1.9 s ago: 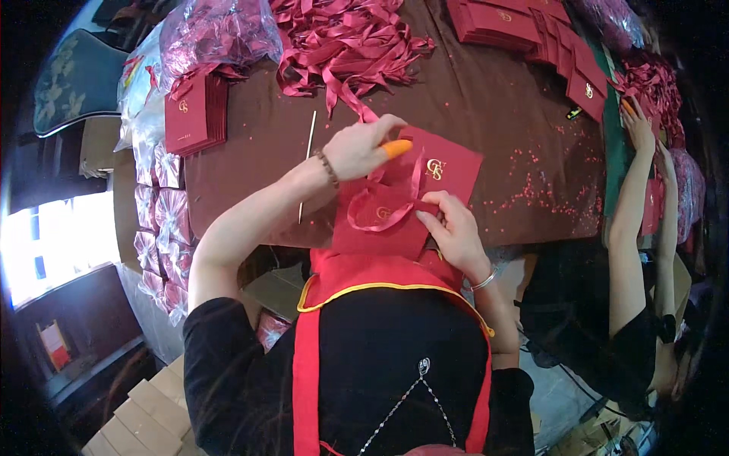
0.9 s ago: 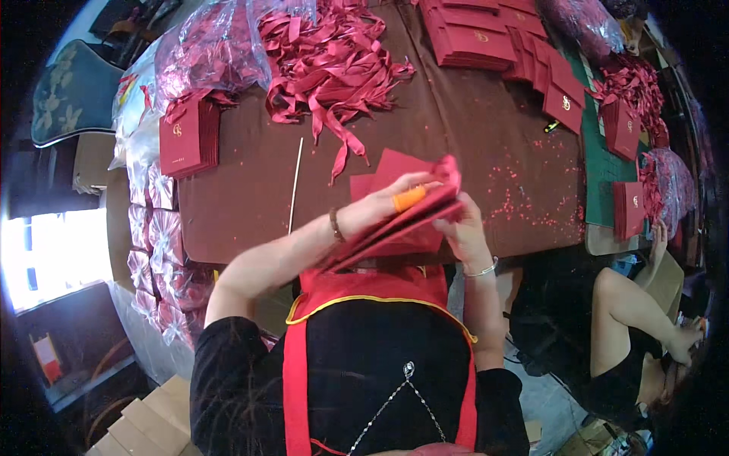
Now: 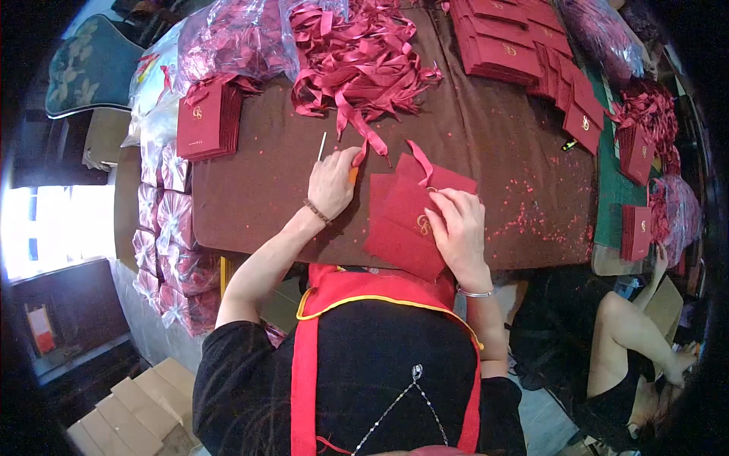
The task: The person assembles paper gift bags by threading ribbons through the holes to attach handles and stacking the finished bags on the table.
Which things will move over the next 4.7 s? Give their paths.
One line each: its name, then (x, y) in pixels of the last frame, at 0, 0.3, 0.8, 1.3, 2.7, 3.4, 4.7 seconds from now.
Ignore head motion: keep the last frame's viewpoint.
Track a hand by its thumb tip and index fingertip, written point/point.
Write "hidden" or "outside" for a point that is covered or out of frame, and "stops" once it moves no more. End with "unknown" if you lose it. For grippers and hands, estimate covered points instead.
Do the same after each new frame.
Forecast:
red paper gift bag with gold logo: (410, 234) (408, 235) (408, 243) (410, 252) (407, 254) (409, 256) (398, 254)
red satin ribbon: (423, 164) (423, 168) (423, 170) (425, 175) stops
red satin ribbon: (360, 153) (366, 130) (344, 212) (326, 199) (327, 198) (329, 200) (340, 229)
left hand: (355, 172)/(358, 153) (310, 189)/(336, 156) (352, 179)/(357, 174) (396, 217)/(397, 210) (406, 213)/(399, 211) (401, 222)/(397, 219) (410, 207)/(409, 205)
right hand: (431, 214)/(436, 195) (424, 216)/(429, 195) (424, 216)/(431, 199) (424, 217)/(425, 209) (419, 222)/(419, 206) (419, 222)/(419, 208) (409, 234)/(415, 225)

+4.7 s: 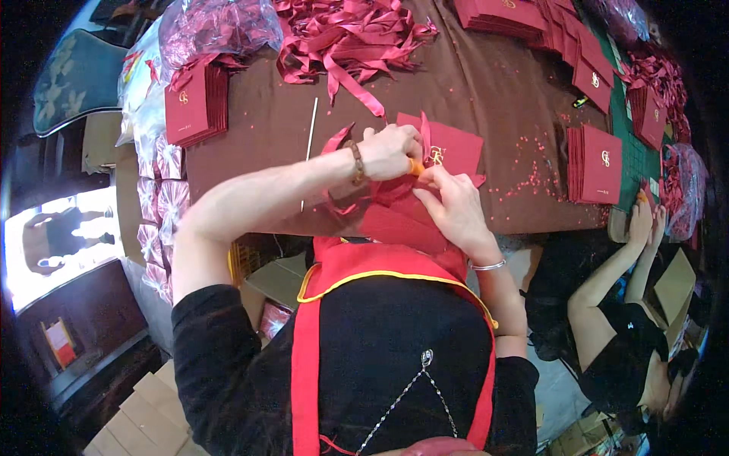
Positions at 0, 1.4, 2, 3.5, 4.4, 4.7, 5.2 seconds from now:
red paper gift bag with gold logo: (404, 219) (408, 220) (411, 212) (418, 226) (416, 230) (419, 233) (423, 236)
red satin ribbon: (338, 196) (355, 170) (368, 173) (359, 170) (354, 171) (356, 170) (362, 171)
left hand: (414, 168)/(413, 166) (409, 190)/(421, 184) (348, 122)/(362, 105) (420, 187)/(418, 183) (419, 191)/(413, 189) (419, 194)/(414, 193) (424, 203)/(423, 200)
right hand: (414, 197)/(420, 187) (443, 208)/(442, 189) (457, 192)/(457, 190) (441, 204)/(442, 193) (434, 202)/(440, 186) (433, 202)/(442, 189) (434, 206)/(442, 192)

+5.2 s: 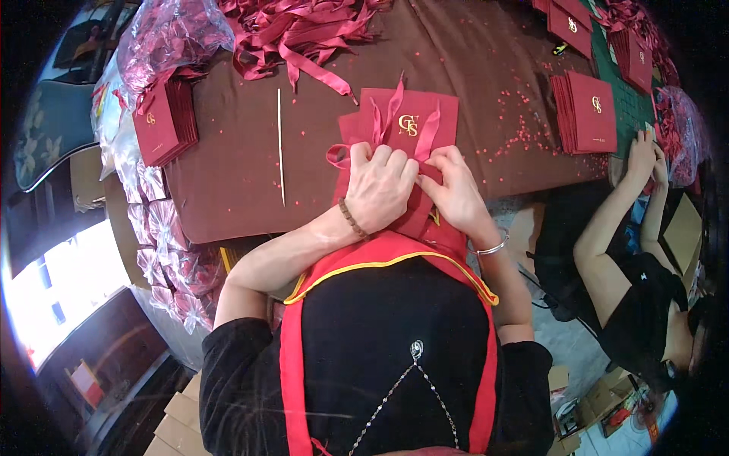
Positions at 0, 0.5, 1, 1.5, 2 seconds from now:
left hand: (408, 177)/(406, 174) (408, 178)/(407, 174) (393, 169)/(392, 164) (395, 173)/(395, 169) (396, 178)/(400, 168)

